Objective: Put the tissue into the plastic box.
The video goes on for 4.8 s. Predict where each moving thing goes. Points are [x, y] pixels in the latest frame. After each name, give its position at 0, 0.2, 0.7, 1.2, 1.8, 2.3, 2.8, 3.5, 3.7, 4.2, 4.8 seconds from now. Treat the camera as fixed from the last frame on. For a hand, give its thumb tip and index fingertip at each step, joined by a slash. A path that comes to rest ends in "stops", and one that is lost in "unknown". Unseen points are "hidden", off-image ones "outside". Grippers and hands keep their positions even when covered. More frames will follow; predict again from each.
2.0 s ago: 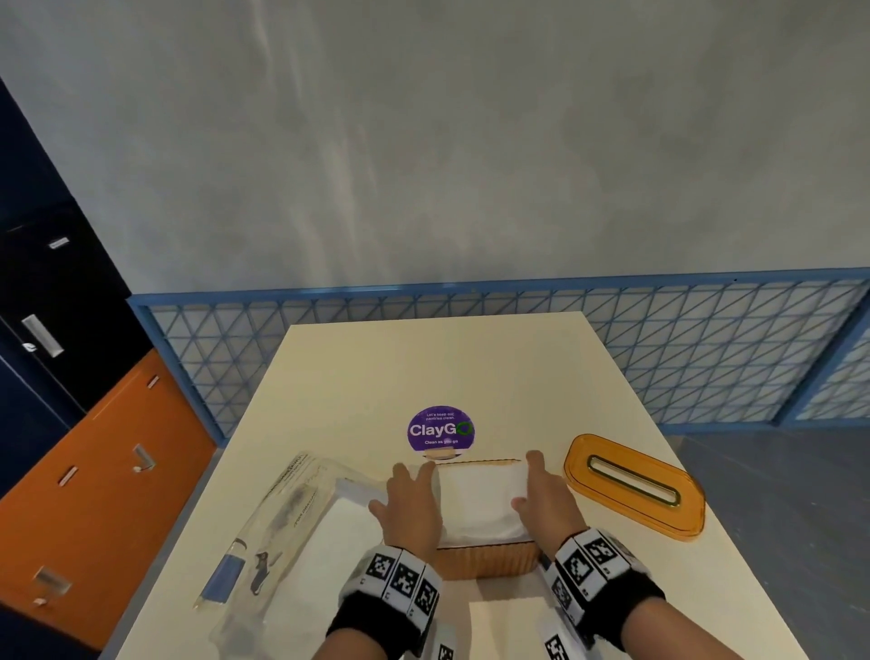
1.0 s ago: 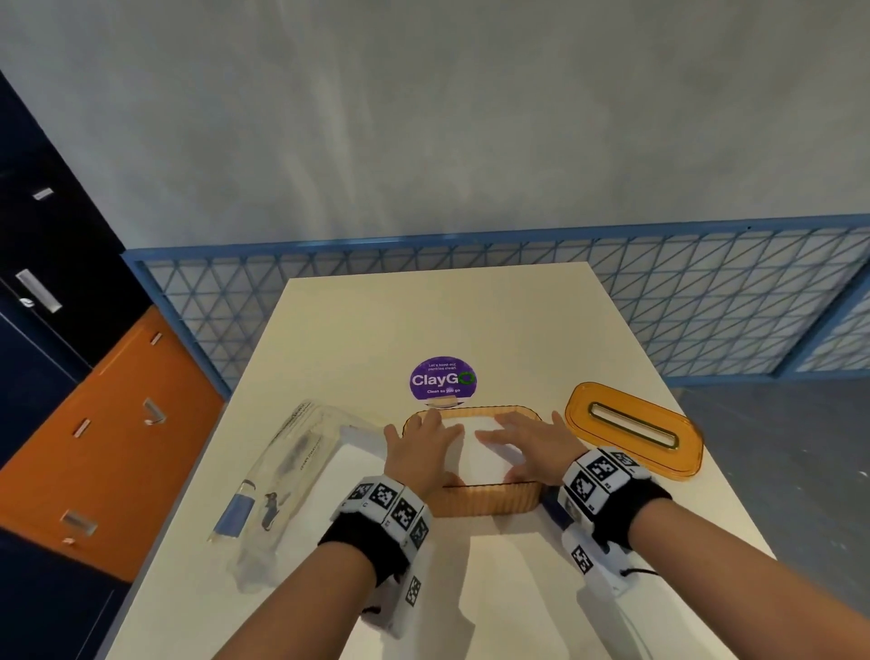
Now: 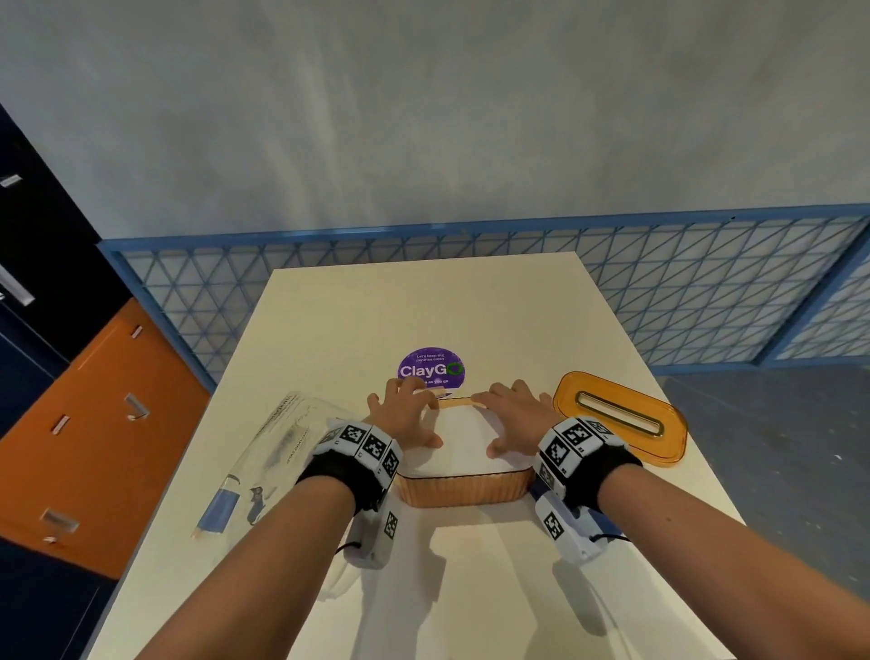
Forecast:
left hand: [441, 440]/[436, 405] [442, 435]/[446, 396] [427, 464]/[439, 443] [440, 465]/[436, 454] [433, 454]/[441, 443] [401, 468]/[408, 452] [396, 444]/[402, 447] [406, 438]/[410, 440] [407, 425]/[411, 428] [410, 425]/[412, 429] [414, 435]/[417, 442]
right hand: [485, 449]/[473, 394] [485, 448]/[472, 393] [470, 450]/[459, 428] [462, 463]/[457, 431] [457, 464]/[459, 432] [455, 460]/[465, 445] [453, 466]/[471, 449] [451, 463]/[465, 448] [445, 464]/[443, 438] [451, 448]/[447, 448] [453, 447]/[445, 446]

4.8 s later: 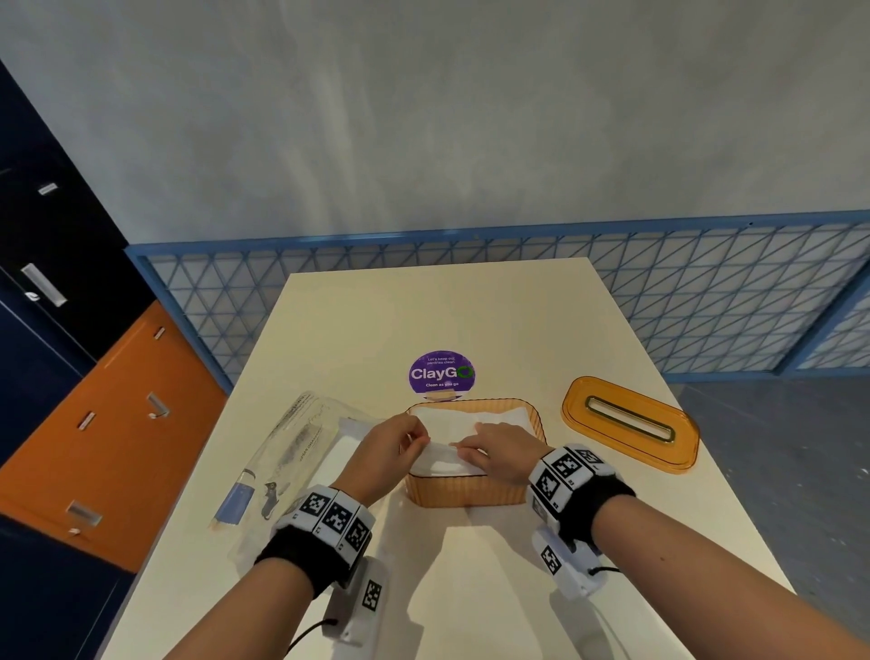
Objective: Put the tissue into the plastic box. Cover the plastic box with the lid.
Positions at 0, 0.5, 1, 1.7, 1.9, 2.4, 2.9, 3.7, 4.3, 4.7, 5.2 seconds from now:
white tissue stack: [462, 437] [461, 437] [462, 436] [469, 436] [471, 435] [470, 436] [468, 437] [470, 435] [476, 438] [498, 441] [513, 429]
left hand: [423, 435]/[425, 441] [423, 434]/[425, 443] [436, 444]/[440, 438] [428, 414]/[424, 426] [427, 406]/[431, 414] [430, 416]/[427, 417] [401, 481]/[419, 458] [450, 462]/[457, 445] [484, 468]/[485, 437] [499, 473]/[493, 439] [500, 470]/[492, 439]
right hand: [461, 447]/[454, 447] [456, 443]/[459, 449] [466, 444]/[460, 442] [514, 418]/[515, 423] [516, 410]/[512, 420] [514, 418]/[516, 413] [548, 482]/[534, 464] [527, 456]/[501, 430] [534, 459]/[501, 434] [629, 437]/[608, 408] [612, 429]/[616, 393]

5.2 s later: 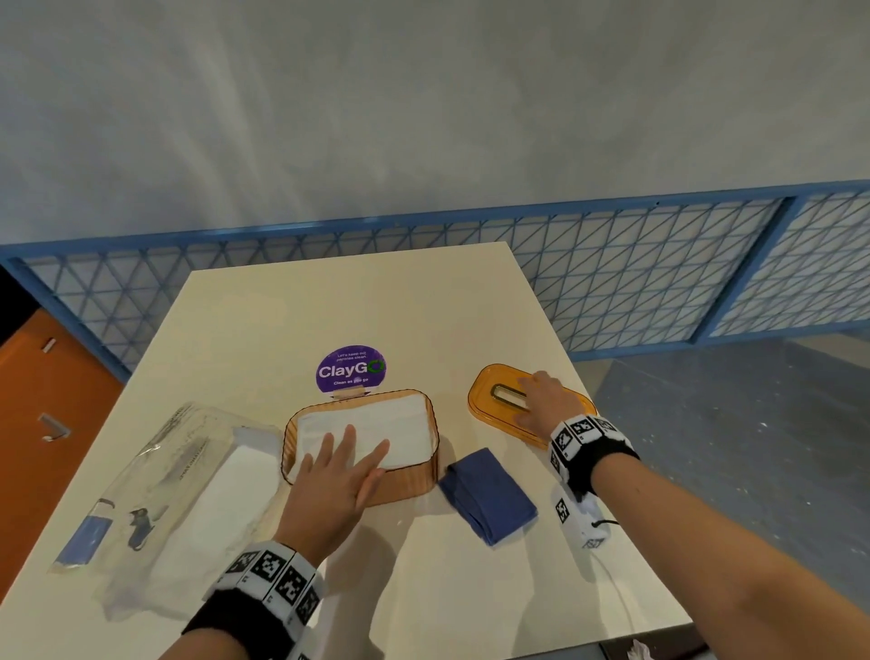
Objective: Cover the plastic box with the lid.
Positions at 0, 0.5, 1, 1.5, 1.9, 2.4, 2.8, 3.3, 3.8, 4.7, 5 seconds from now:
white tissue stack: [363, 433] [365, 431] [280, 443] [303, 442] [303, 442] [303, 442] [321, 445] [316, 441] [330, 433] [340, 434] [340, 428]
orange slotted lid: [530, 406] [522, 418] [383, 423] [354, 432] [353, 442] [362, 440] stops
left hand: [377, 473]/[387, 436] [378, 467]/[377, 470] [372, 465]/[383, 461] [266, 459]/[275, 445] [285, 456]/[291, 441] [337, 431]/[340, 431] [351, 431]/[362, 414] [347, 409]/[348, 402] [347, 409]/[356, 401] [309, 418]/[309, 413] [297, 410]/[303, 415]
right hand: [514, 414]/[520, 377] [507, 450]/[523, 382] [395, 470]/[372, 374] [369, 481]/[337, 388] [366, 489]/[337, 399] [381, 437]/[384, 431] [373, 435]/[373, 428] [364, 430]/[365, 402] [361, 430]/[366, 412] [399, 414]/[401, 402] [397, 399]/[402, 390]

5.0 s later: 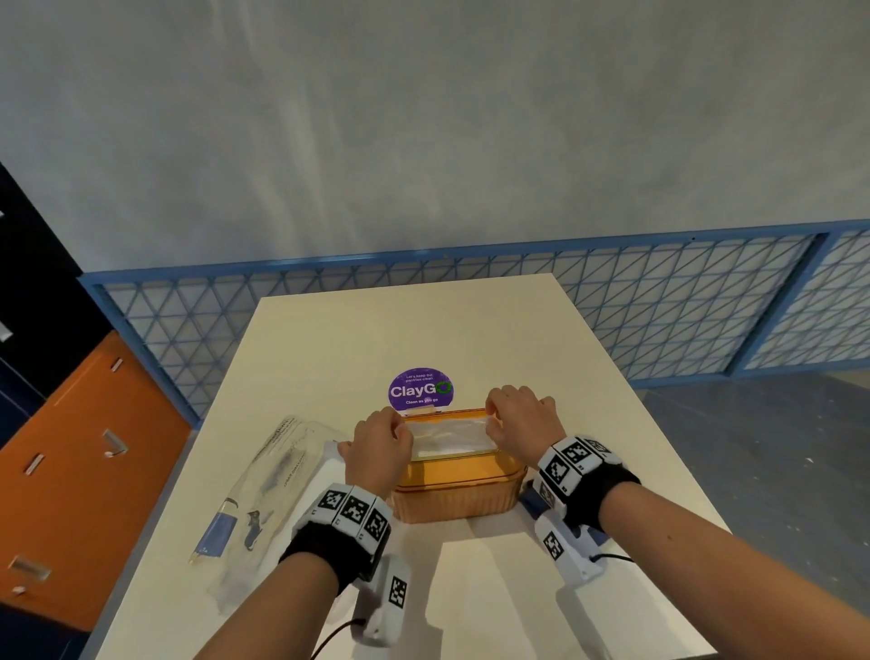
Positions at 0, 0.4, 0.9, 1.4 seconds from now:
left hand: [399, 422]/[403, 427] [404, 430]/[405, 436] [404, 434]/[408, 439] [400, 441]/[385, 435]
right hand: [489, 414]/[490, 406] [465, 441]/[480, 422] [498, 432]/[500, 437] [508, 441]/[516, 420]

